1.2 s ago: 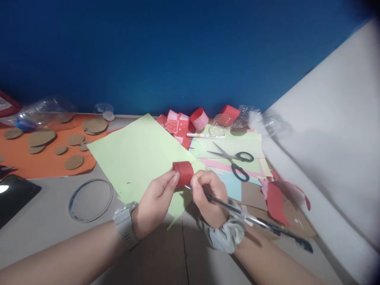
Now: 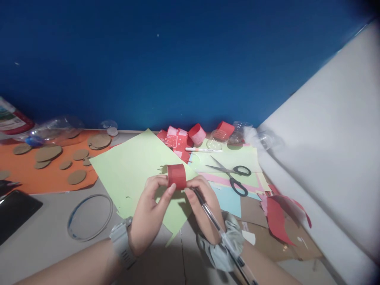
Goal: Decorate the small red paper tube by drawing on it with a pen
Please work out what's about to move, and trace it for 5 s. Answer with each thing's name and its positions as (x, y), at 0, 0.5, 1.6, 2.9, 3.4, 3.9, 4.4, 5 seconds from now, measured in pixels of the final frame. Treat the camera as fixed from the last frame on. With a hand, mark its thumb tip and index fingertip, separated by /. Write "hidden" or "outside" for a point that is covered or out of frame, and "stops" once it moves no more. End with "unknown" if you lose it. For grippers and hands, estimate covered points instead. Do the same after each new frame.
small red paper tube: (177, 177) (174, 177) (186, 184) (185, 190) stops
black pen: (223, 237) (220, 240) (248, 224) (247, 219) stops
left hand: (172, 184)/(173, 187) (176, 185)/(177, 187) (186, 198)/(184, 207) (184, 196)/(195, 198) (183, 196)/(195, 198) (182, 196)/(192, 199) stops
right hand: (186, 186)/(184, 190) (186, 190)/(183, 193) (196, 187)/(199, 199) (195, 189)/(198, 199) (195, 189)/(198, 200) (194, 189)/(198, 200) (192, 190)/(198, 201) (193, 192)/(198, 203)

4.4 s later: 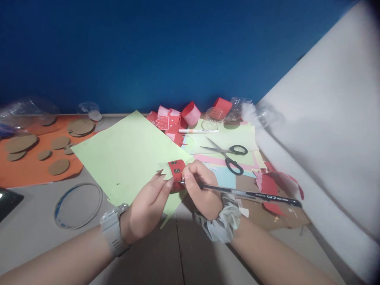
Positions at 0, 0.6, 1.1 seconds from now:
black pen: (242, 193) (243, 194) (248, 213)
right hand: (185, 172)/(191, 183) (185, 174)/(191, 184) (194, 176)/(195, 189)

